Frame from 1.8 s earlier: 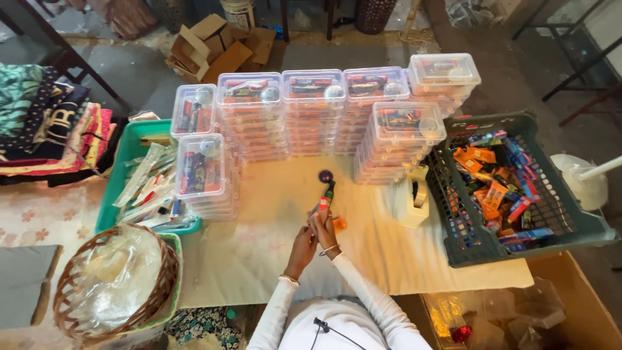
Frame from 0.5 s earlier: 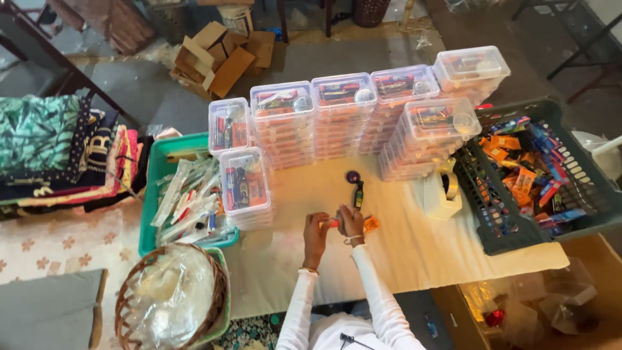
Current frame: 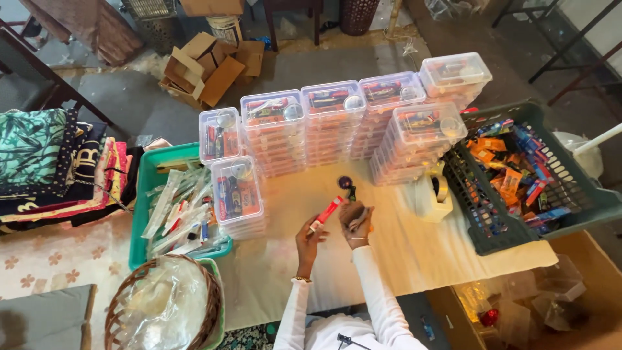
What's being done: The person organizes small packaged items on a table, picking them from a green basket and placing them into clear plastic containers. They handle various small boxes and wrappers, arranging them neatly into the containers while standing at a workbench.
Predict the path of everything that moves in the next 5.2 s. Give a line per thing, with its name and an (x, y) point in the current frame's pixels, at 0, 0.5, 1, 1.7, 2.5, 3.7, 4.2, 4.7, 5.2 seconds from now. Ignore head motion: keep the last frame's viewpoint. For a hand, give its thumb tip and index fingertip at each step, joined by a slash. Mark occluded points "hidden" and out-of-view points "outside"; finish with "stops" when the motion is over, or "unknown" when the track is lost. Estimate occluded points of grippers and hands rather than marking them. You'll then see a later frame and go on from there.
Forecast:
small red and blue toothpaste box: (326, 214) (343, 235) (344, 223) (339, 236) (336, 232) (341, 222) (333, 227) (344, 227) (341, 220)
left hand: (323, 226)/(321, 216) (343, 242)/(340, 229) (349, 241)/(340, 225) (347, 237)/(342, 228) (333, 236)/(331, 231) (343, 241)/(337, 236) (319, 229)/(327, 235) (334, 228)/(333, 227) (338, 229)/(334, 221)
right hand: (375, 206)/(354, 202) (347, 204)/(345, 208) (348, 201)/(342, 207) (345, 205)/(342, 212) (346, 206)/(344, 207) (334, 217)/(334, 217) (344, 208)/(346, 205) (353, 203)/(352, 207) (355, 200)/(345, 210)

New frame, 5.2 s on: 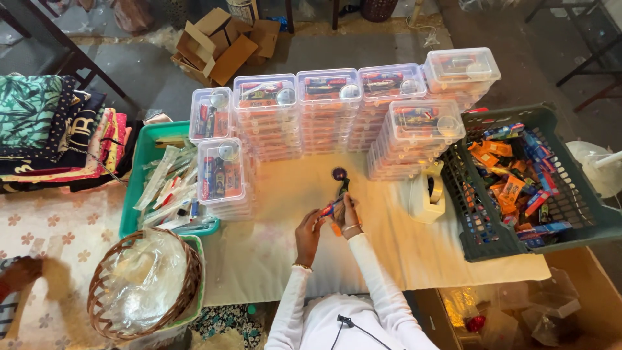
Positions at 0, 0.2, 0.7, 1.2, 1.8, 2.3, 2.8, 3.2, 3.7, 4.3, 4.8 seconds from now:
small red and blue toothpaste box: (329, 209) (332, 203) (327, 211) (338, 208) (332, 202) (313, 239) (310, 244) (313, 250) (318, 277) (331, 199) (336, 199)
left hand: (323, 217)/(321, 209) (332, 226)/(324, 217) (327, 232)/(320, 223) (330, 231)/(327, 225) (315, 220)/(323, 229) (312, 212)/(307, 213) (302, 198)/(304, 195) (287, 193)/(283, 196) (287, 173)/(287, 174) (371, 234)/(372, 226) (358, 239)/(357, 231)
right hand: (348, 192)/(337, 200) (328, 200)/(324, 203) (322, 206)/(323, 206) (331, 206)/(332, 211) (322, 205)/(321, 205) (300, 250)/(305, 241) (307, 250)/(305, 240) (298, 260)/(304, 255) (318, 309)/(317, 299) (341, 197)/(344, 196) (344, 195)/(347, 191)

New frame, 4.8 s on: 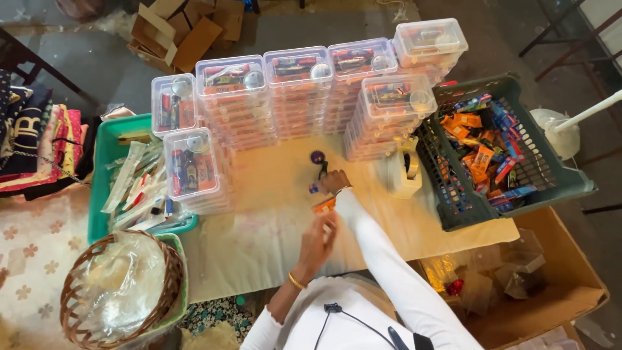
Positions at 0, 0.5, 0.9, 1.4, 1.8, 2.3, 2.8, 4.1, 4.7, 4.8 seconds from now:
small red and blue toothpaste box: (316, 188) (329, 167) (334, 189) (351, 191) (343, 186) (324, 194) (323, 199) (325, 198) (321, 221) (324, 220)
left hand: (340, 228)/(338, 220) (387, 335)/(388, 330) (319, 217)/(297, 193) (340, 148)/(338, 123) (331, 204)/(321, 184) (316, 211)/(316, 205) (312, 215)/(315, 217) (323, 224)/(317, 211) (326, 228)/(320, 222) (322, 227)/(324, 226)
right hand: (324, 183)/(327, 179) (340, 167)/(341, 164) (322, 197)/(325, 195) (339, 194)/(334, 198) (335, 190)/(331, 199) (316, 198)/(317, 193) (316, 197)/(318, 198) (325, 198)/(317, 203) (332, 190)/(332, 201) (339, 187)/(336, 195)

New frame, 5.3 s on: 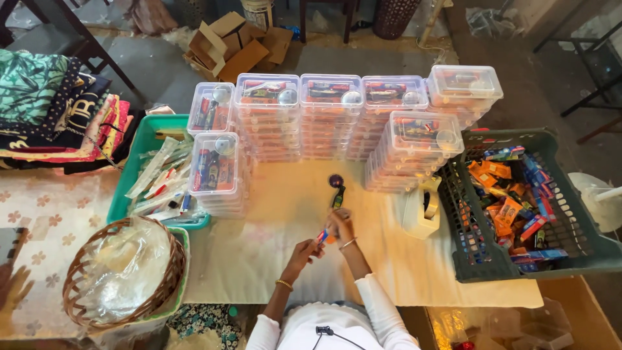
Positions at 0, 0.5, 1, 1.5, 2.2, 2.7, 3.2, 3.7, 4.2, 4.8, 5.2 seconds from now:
small red and blue toothpaste box: (323, 236) (319, 232) (320, 212) (320, 217) (311, 228) (303, 232) (303, 232) (306, 235) (314, 231) (314, 233) (317, 227)
left hand: (315, 238)/(321, 246) (318, 235)/(319, 240) (320, 240)/(321, 241) (317, 241)/(310, 228) (312, 233)/(314, 223) (304, 229)/(301, 220) (303, 228)/(304, 222) (303, 227)/(303, 223) (309, 226)/(307, 218) (315, 229)/(310, 221) (316, 224)/(309, 214)
right hand: (330, 209)/(333, 215) (325, 212)/(327, 213) (309, 220)/(311, 219) (310, 222)/(308, 224) (311, 242)/(318, 235) (317, 238)/(317, 225) (306, 239)/(309, 230) (312, 246)/(315, 236) (322, 245)/(326, 235) (319, 246)/(323, 236) (330, 222)/(331, 225)

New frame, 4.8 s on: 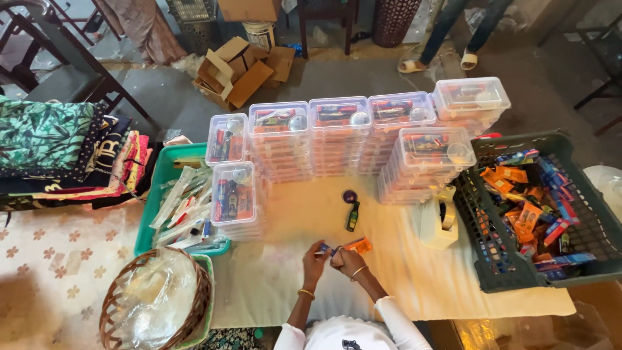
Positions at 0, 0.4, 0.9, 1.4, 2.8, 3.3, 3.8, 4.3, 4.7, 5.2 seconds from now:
small red and blue toothpaste box: (328, 251) (330, 245) (309, 238) (343, 245) (328, 257) (333, 254) (324, 267) (329, 265) (336, 256) (330, 263)
left hand: (328, 247)/(323, 239) (329, 243)/(322, 233) (313, 237)/(319, 236) (344, 261)/(339, 242) (326, 259)/(328, 265) (323, 261)/(326, 264) (328, 271)/(328, 268) (330, 272)/(325, 265) (316, 265)/(322, 269) (321, 262)/(328, 269)
right hand: (334, 264)/(337, 254) (343, 239)/(344, 241) (337, 245)/(339, 243) (340, 232)/(342, 231) (328, 257)/(327, 252) (325, 266)/(320, 255) (325, 261)/(326, 256) (336, 246)/(337, 235) (319, 270)/(317, 258) (338, 248)/(339, 237)

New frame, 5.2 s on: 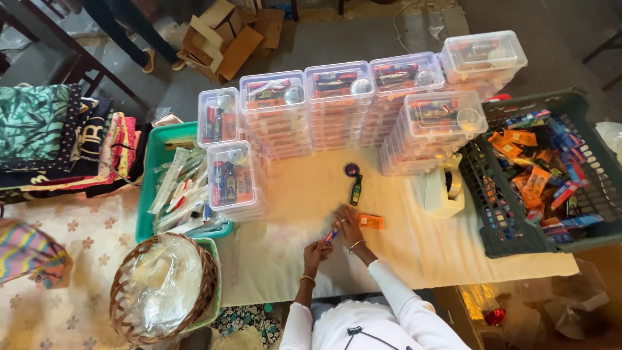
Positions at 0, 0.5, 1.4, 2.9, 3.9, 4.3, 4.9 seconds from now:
small red and blue toothpaste box: (330, 236) (332, 237) (339, 224) (336, 206) (303, 227) stops
small dark bottle with green cap: (356, 191) (356, 191) (356, 191) (356, 191) (356, 191) (358, 197) (344, 201)
left hand: (321, 236)/(329, 242) (333, 239)/(337, 242) (333, 232)/(338, 242) (336, 229)/(325, 216) (304, 224)/(289, 217) (346, 275)/(366, 274) unknown
right hand: (337, 221)/(338, 210) (329, 224)/(330, 225) (347, 194)/(345, 206) (329, 215)/(335, 225) (348, 198)/(357, 197) (347, 211)/(349, 197) (342, 215)/(340, 204)

